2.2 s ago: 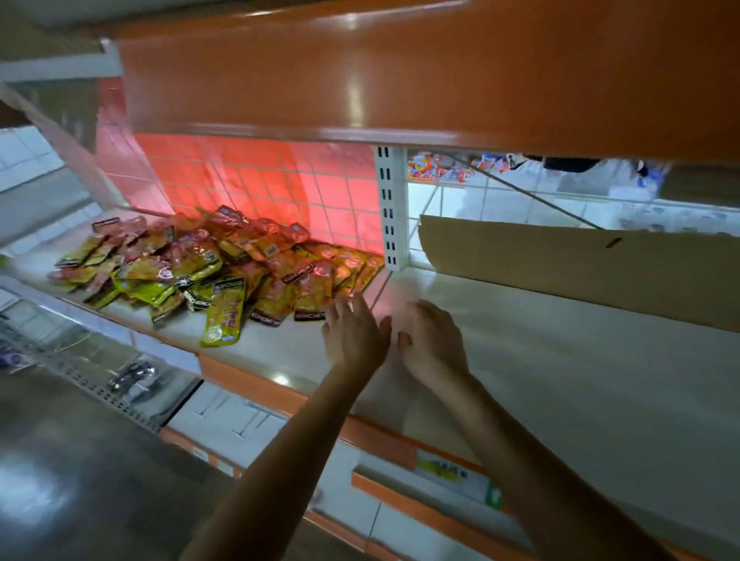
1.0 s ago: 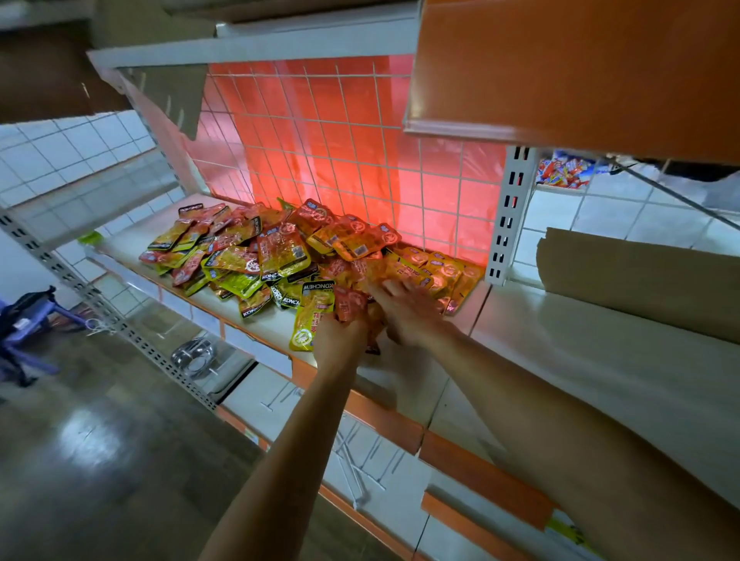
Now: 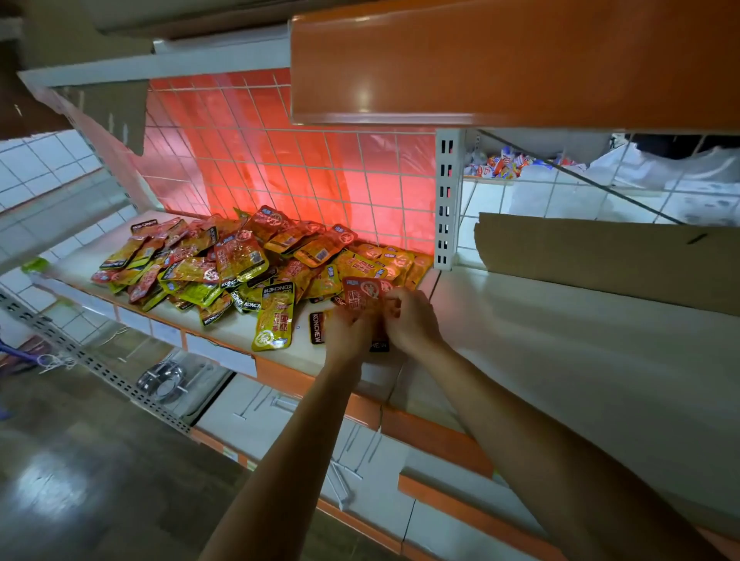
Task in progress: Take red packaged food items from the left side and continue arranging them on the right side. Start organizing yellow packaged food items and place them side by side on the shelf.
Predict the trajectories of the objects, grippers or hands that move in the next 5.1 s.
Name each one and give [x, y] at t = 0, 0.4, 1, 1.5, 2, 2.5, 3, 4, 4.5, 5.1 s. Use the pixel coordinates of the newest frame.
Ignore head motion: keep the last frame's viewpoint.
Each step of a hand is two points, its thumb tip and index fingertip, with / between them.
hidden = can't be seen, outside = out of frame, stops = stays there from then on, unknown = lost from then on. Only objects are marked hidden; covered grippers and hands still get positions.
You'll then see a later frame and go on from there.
red snack packet: [362, 303] [421, 299] [633, 339] outside outside outside outside outside outside hidden
red snack packet: [385, 301] [440, 297] [713, 345] outside outside outside outside outside outside hidden
left hand: [371, 314]/[381, 316] [430, 309]/[425, 302] [629, 343]/[638, 335] outside outside outside outside outside outside [527, 355]/[513, 321]
right hand: [384, 305]/[380, 299] [440, 300]/[453, 294] [695, 363]/[687, 339] outside outside outside outside outside outside [538, 373]/[540, 343]

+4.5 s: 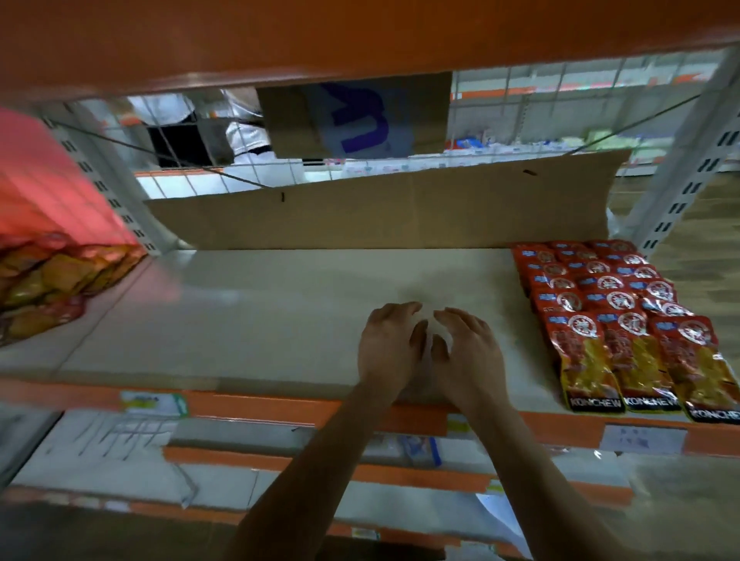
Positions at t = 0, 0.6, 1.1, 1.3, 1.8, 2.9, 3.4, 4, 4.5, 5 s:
yellow snack packet: hidden hidden hidden hidden [86, 268] [113, 275] [104, 280] [154, 280] [230, 273] [242, 267]
yellow snack packet: hidden hidden hidden hidden hidden [60, 285] [63, 289] [108, 303] [175, 274] [212, 271]
left hand: [420, 316]/[414, 298] [173, 310]/[171, 286] [83, 290]/[74, 267] [99, 303]/[84, 261] [76, 284]/[59, 275] [126, 298]/[110, 264] [112, 304]/[105, 269] [118, 305]/[127, 281] [181, 271]/[185, 270] [212, 274]/[215, 266]
right hand: [435, 335]/[437, 311] [182, 322]/[193, 298] [87, 298]/[96, 279] [82, 288]/[81, 257] [82, 286]/[101, 276] [125, 296]/[138, 294] [106, 290]/[128, 290] [179, 278]/[180, 273] [239, 274]/[259, 257] [232, 275]/[256, 263]

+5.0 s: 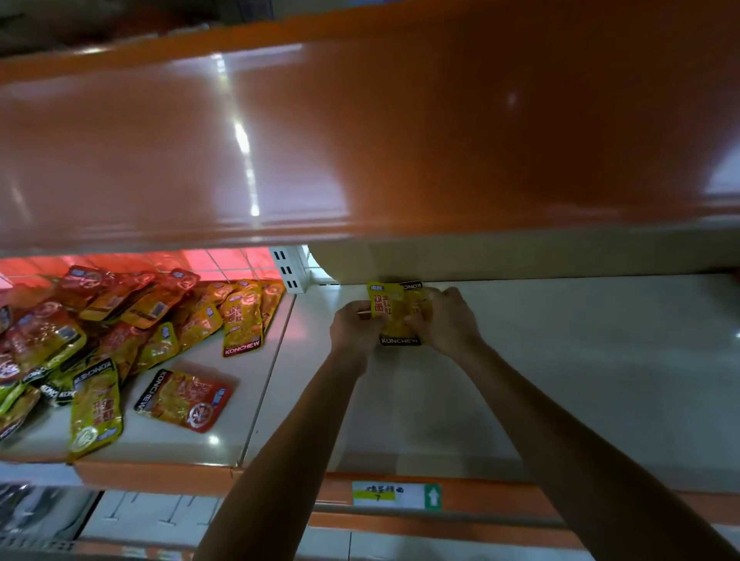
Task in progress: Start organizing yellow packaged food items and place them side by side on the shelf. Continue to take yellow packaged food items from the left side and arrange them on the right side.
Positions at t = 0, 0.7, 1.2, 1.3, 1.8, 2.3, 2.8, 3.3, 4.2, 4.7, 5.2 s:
yellow snack packet: [417, 307] [391, 325] [405, 303] [405, 301] [408, 290] [404, 286] stops
yellow snack packet: [393, 315] [360, 308] [377, 318] [378, 319] [401, 324] [403, 321] [403, 319] [398, 300] stops
yellow snack packet: [242, 320] [242, 320] [242, 320] [242, 320] [242, 320] [242, 320] [242, 320] [242, 320] [213, 312] [235, 317] [332, 313]
yellow snack packet: [271, 302] [271, 302] [271, 302] [271, 302] [271, 302] [271, 302] [271, 302] [271, 302] [253, 317] [274, 303] [387, 312]
left hand: [383, 316]/[382, 306] [345, 310]/[348, 298] [357, 314]/[364, 308] [358, 316]/[369, 314] [382, 316]/[383, 314] [382, 310]/[384, 312] [383, 306]/[388, 312] [328, 309]/[317, 299] [221, 326]/[205, 321] [226, 311]/[228, 326] [326, 308]/[333, 308]
right hand: [405, 316]/[421, 300] [389, 323]/[389, 311] [397, 312]/[400, 300] [400, 310]/[402, 303] [423, 309]/[418, 296] [428, 306]/[419, 296] [421, 310]/[420, 299] [358, 313]/[353, 303] [242, 314]/[264, 307] [270, 309]/[287, 305] [397, 309]/[394, 309]

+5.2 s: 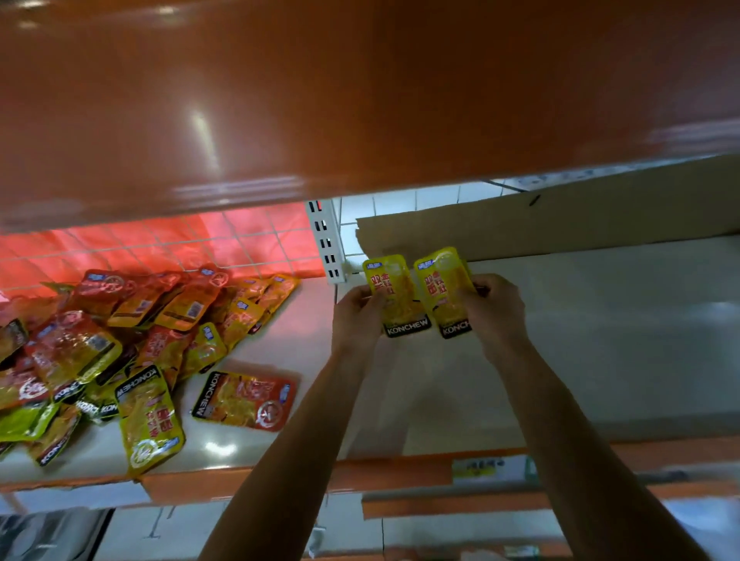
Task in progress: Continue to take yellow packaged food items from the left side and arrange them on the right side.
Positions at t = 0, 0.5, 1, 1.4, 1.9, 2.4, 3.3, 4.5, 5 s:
yellow snack packet: [397, 296] [428, 304] [436, 310] [434, 307] [434, 291] [435, 291] [437, 295] [474, 326] [472, 324]
yellow snack packet: [447, 291] [467, 317] [469, 312] [468, 310] [474, 312] [468, 310] [469, 306] [458, 279] [458, 279]
left hand: [387, 292]/[394, 291] [417, 298]/[419, 305] [422, 304]/[424, 311] [421, 302]/[423, 313] [414, 298]/[418, 294] [415, 298]/[423, 293] [417, 299]/[426, 296] [452, 314]/[442, 309] [449, 309]/[436, 304]
right hand: [460, 288]/[457, 287] [471, 302]/[477, 306] [475, 307]/[477, 309] [472, 301]/[482, 304] [475, 298]/[483, 302] [477, 297]/[481, 288] [479, 299]/[480, 295] [488, 299]/[482, 294] [487, 301]/[481, 297]

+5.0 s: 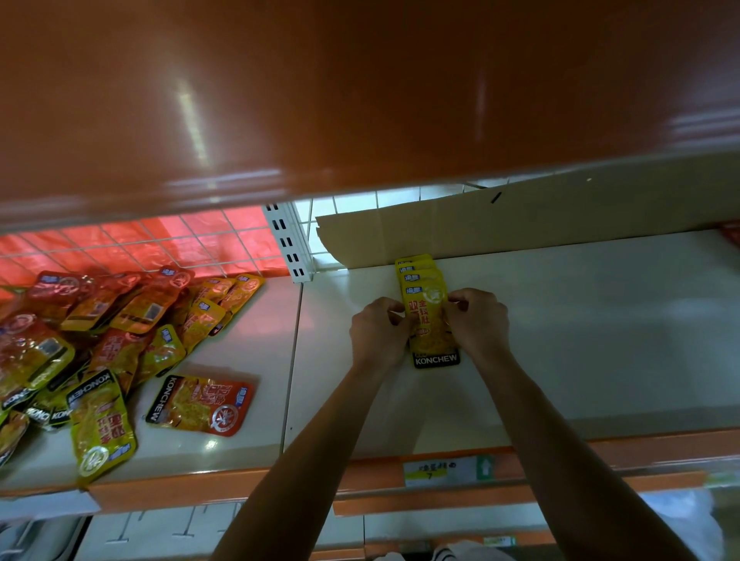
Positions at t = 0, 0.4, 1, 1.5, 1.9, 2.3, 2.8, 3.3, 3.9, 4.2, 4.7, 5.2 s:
yellow snack packet: [430, 325] [418, 307] stops
yellow snack packet: [238, 296] [238, 296] [238, 290] [262, 305] [301, 312] [369, 301] [447, 319] [438, 332] [438, 340] [448, 325] [430, 306] [430, 306]
yellow snack packet: [201, 322] [201, 322] [199, 315] [207, 322] [242, 299] [323, 307] [364, 304] [369, 303] [398, 326] [427, 351] [441, 361] [442, 364]
left hand: [411, 309]/[400, 303] [364, 298]/[358, 288] [214, 337]/[195, 319] [220, 321]/[205, 323] [229, 299]/[235, 294] [306, 287]/[321, 290] [371, 279]/[369, 294] [357, 291]/[373, 290] [378, 310]/[391, 314] [404, 332]/[408, 330] [420, 338]/[420, 334] [425, 337]/[413, 326]
right hand: [449, 301]/[445, 296] [389, 291]/[386, 285] [232, 320]/[216, 301] [251, 308]/[266, 295] [285, 315]/[306, 288] [366, 306]/[361, 284] [462, 298]/[456, 299] [457, 325]/[453, 325] [455, 330]/[450, 329] [456, 328]/[450, 327] [458, 321]/[452, 327] [456, 328]/[456, 330]

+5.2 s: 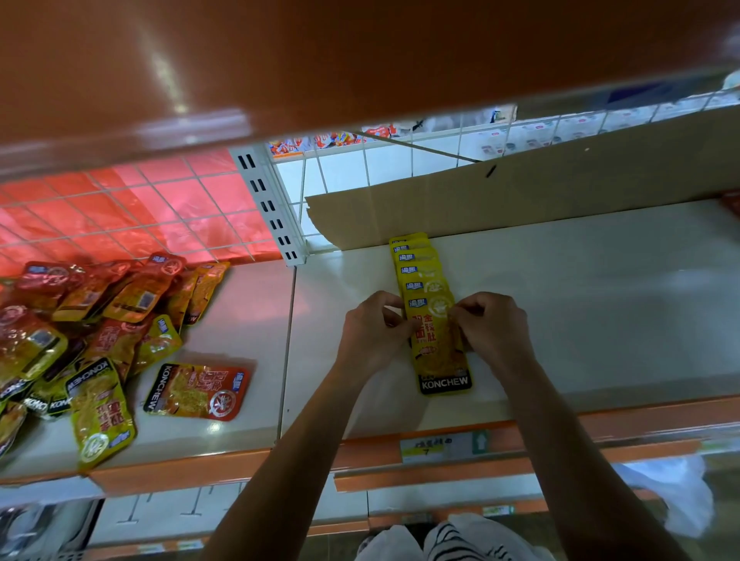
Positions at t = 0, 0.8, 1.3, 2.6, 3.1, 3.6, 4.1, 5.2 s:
yellow snack packet: [206, 289] [206, 289] [201, 283] [270, 300] [316, 331] [414, 301] [444, 366] [444, 367]
yellow snack packet: [179, 296] [179, 296] [179, 296] [223, 301] [255, 315] [326, 304] [381, 315] [374, 295]
left hand: [420, 316]/[408, 305] [279, 312]/[253, 288] [176, 319]/[179, 304] [215, 304]/[204, 307] [272, 327]/[266, 307] [305, 276]/[340, 280] [373, 316]/[379, 302] [373, 298]/[363, 284]
right hand: [451, 306]/[451, 309] [277, 313]/[278, 295] [191, 295]/[194, 281] [253, 318]/[263, 293] [298, 330]/[330, 301] [421, 292]/[412, 308] [453, 361]/[455, 356] [459, 320]/[464, 314]

